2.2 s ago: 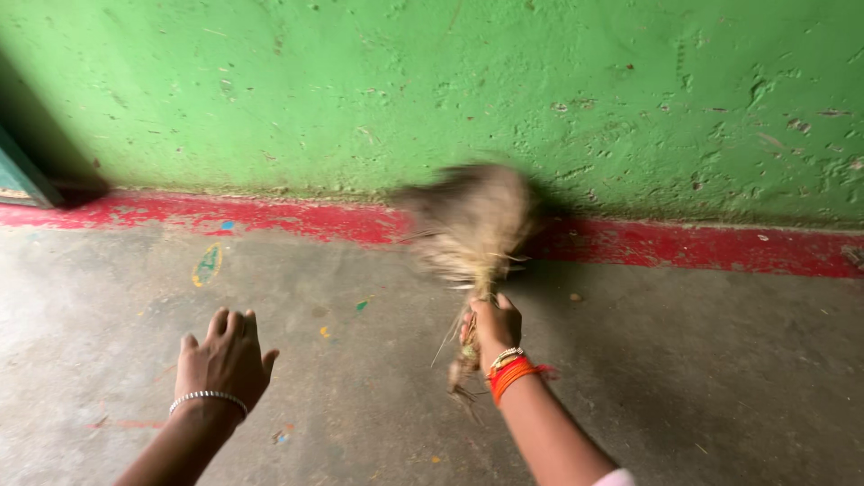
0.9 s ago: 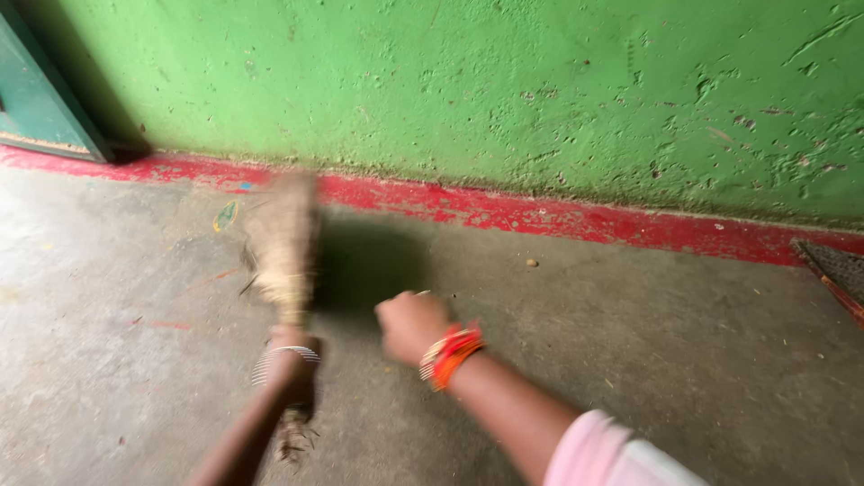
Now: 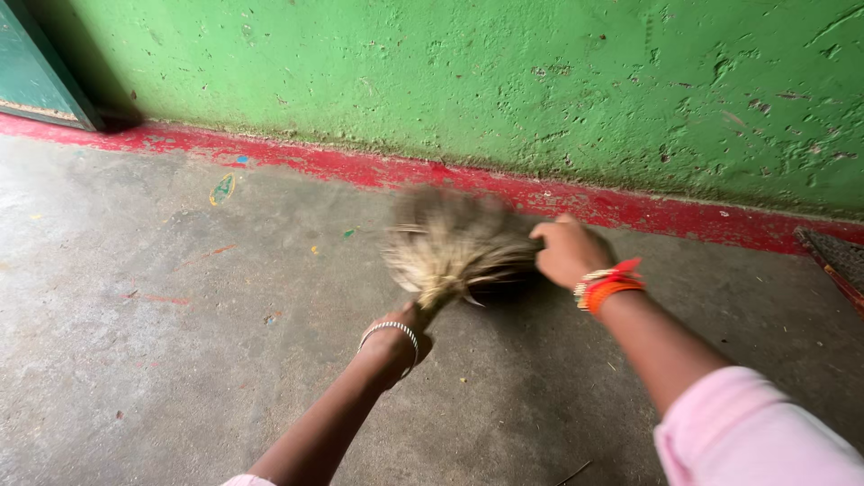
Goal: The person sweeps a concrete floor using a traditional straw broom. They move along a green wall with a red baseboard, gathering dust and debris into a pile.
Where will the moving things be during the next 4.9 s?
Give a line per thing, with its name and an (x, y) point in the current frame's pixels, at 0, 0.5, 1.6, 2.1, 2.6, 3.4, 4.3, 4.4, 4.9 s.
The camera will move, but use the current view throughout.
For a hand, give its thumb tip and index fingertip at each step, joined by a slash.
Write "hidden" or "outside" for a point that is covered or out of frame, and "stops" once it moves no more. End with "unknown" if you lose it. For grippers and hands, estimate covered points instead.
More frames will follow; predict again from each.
straw hand broom: (444, 270) (280, 289) (524, 234) (330, 295) (77, 261) outside outside outside outside
left hand: (423, 337)/(411, 312) (322, 316)/(294, 306) (326, 270)/(304, 262) (225, 297)/(198, 279) outside outside unknown
right hand: (550, 254)/(533, 238) (520, 261)/(504, 241) (561, 252)/(572, 257) (334, 340)/(324, 330) (212, 304)/(200, 266) outside outside outside outside

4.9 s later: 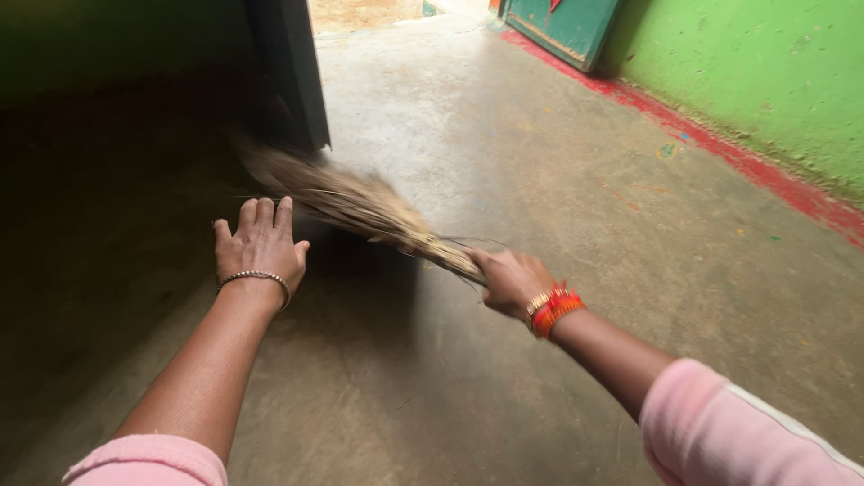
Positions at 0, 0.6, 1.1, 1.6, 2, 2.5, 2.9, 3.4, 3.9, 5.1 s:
straw hand broom: (381, 219) (212, 191) (153, 287) (295, 192) (68, 117) (136, 232) (138, 163) outside (113, 190) (39, 100)
left hand: (305, 245)/(282, 196) (214, 198)/(145, 173) (89, 251)/(12, 233) (38, 282)/outside (111, 204)/(61, 184) (25, 251)/outside (1, 206)/outside outside outside outside
right hand: (491, 288)/(462, 254) (335, 236)/(319, 182) (264, 297)/(222, 298) (315, 251)/(311, 234) (244, 154)/(193, 135) (218, 272)/(178, 259) (252, 216)/(223, 196) (75, 256)/(22, 251) (153, 247)/(145, 238) (149, 144)/(152, 131)

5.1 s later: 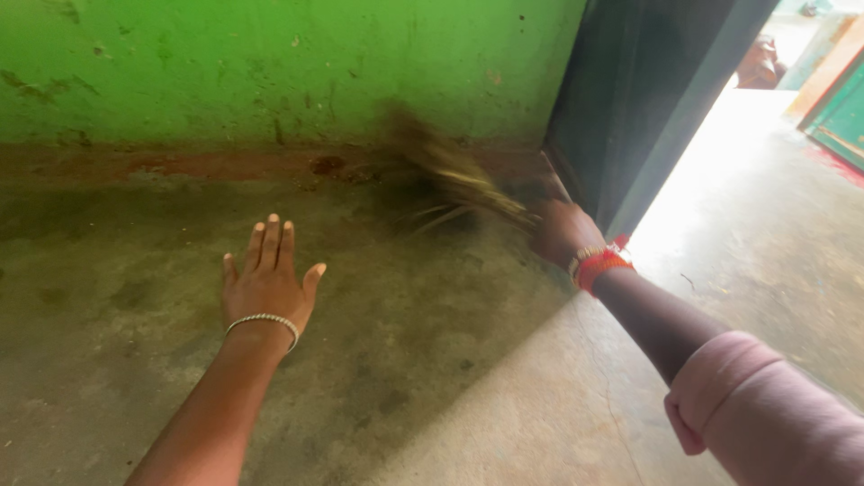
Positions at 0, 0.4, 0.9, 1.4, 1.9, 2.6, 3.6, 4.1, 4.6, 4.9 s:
straw hand broom: (463, 178) (366, 260) (492, 191) (432, 170) (436, 215) (491, 179) (321, 206) (462, 124) (352, 165) (453, 129)
left hand: (319, 263)/(289, 218) (276, 274)/(239, 233) (278, 251)/(236, 211) (335, 226)/(296, 189) (367, 214)/(332, 175) (302, 165)/(271, 124) (246, 180)/(209, 154) (261, 172)/(225, 142) (275, 183)/(241, 154) (264, 182)/(230, 152)
right hand: (533, 237)/(532, 221) (436, 280)/(414, 268) (520, 233)/(522, 229) (534, 203)/(513, 177) (490, 247)/(487, 237) (527, 210)/(529, 208) (407, 231)/(379, 220) (536, 172)/(521, 153) (467, 194)/(446, 177) (539, 188)/(528, 166)

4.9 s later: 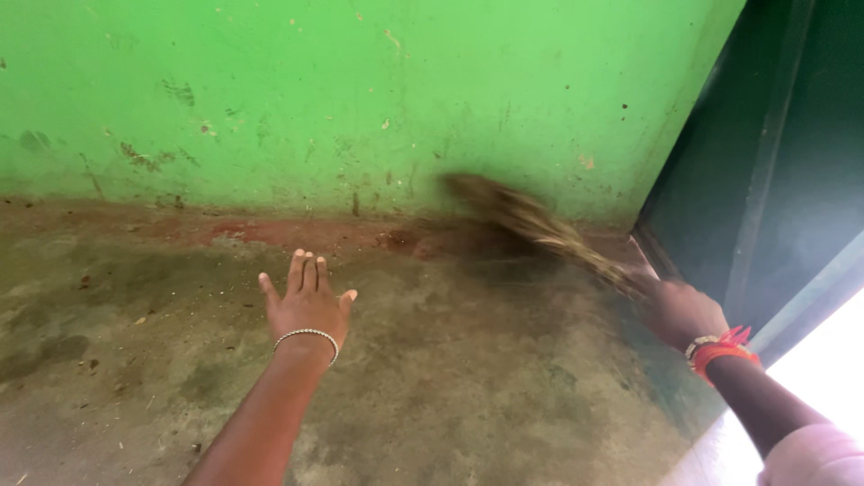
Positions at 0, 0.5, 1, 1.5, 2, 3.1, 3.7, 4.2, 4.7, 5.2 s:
straw hand broom: (547, 232) (385, 299) (487, 273) (360, 261) (292, 326) (326, 222) (314, 252) (297, 297) (397, 274) (254, 257)
left hand: (349, 293)/(318, 257) (324, 293)/(290, 260) (289, 296)/(252, 263) (290, 290)/(253, 257) (282, 314)/(244, 283) (240, 305)/(209, 256) (249, 325)/(218, 283) (209, 347)/(173, 307) (150, 352)/(105, 312) (177, 325)/(133, 282)
right hand: (652, 312)/(635, 281) (482, 326)/(454, 306) (512, 326)/(515, 313) (469, 315)/(457, 291) (379, 360)/(366, 346) (436, 264)/(406, 241) (414, 280)/(391, 261) (378, 325)/(350, 310) (417, 320)/(427, 311) (362, 304)/(354, 271)

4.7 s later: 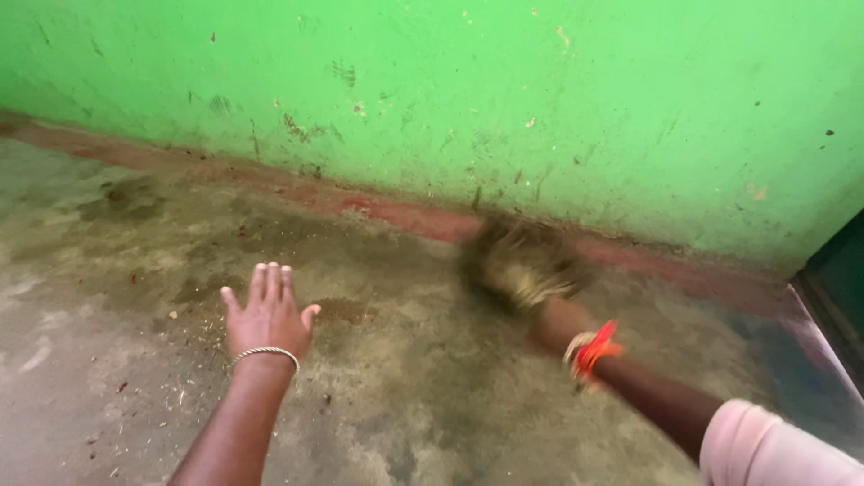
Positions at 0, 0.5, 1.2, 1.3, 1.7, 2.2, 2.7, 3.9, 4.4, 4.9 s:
straw hand broom: (527, 277) (414, 237) (367, 218) (414, 211) (326, 320) (459, 261) (319, 223) (471, 244) (593, 212) (406, 226)
left hand: (317, 307)/(286, 264) (344, 288)/(314, 243) (361, 276)/(325, 233) (358, 280)/(325, 236) (326, 291)/(288, 254) (305, 297)/(269, 258) (293, 285)/(252, 251) (316, 223)/(282, 200) (427, 231)/(415, 197) (389, 233)/(375, 199)
right hand: (541, 328)/(551, 320) (510, 302)/(501, 267) (465, 290)/(448, 257) (496, 284)/(482, 247) (403, 352)/(387, 336) (506, 314)/(508, 303) (430, 288)/(407, 258) (490, 293)/(493, 292) (660, 282)/(661, 270) (483, 272)/(469, 251)

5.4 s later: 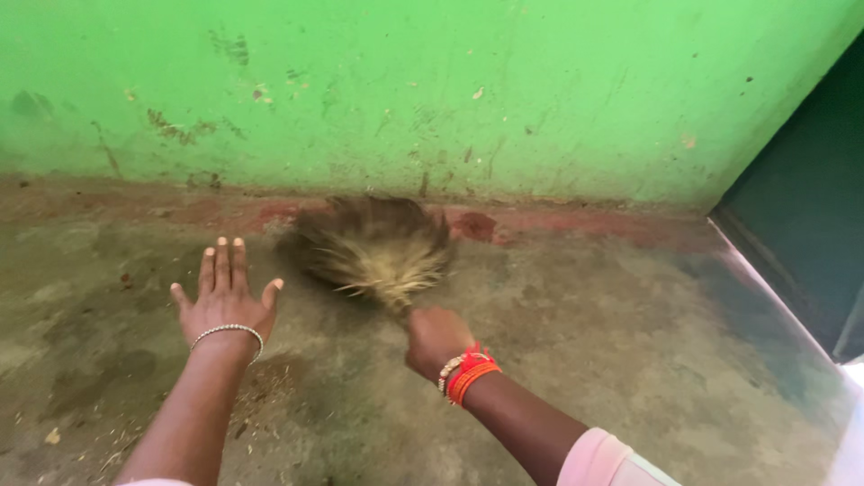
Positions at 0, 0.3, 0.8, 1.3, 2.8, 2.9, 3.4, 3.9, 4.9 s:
straw hand broom: (383, 267) (314, 220) (276, 268) (362, 249) (324, 278) (275, 310) (337, 252) (167, 243) (366, 255)
left hand: (276, 281)/(236, 237) (257, 277)/(217, 240) (244, 289)/(205, 249) (212, 296)/(177, 246) (140, 301)/(82, 253) (133, 295)/(74, 248) (109, 315)/(45, 268) (126, 283)/(56, 239) (105, 315)/(39, 270)
right hand: (422, 341)/(422, 332) (428, 288)/(403, 258) (353, 305)/(354, 301) (373, 307)/(376, 306) (383, 337)/(387, 330) (356, 333)/(337, 326) (376, 318)/(381, 307) (320, 285)/(289, 257) (411, 307)/(417, 302)

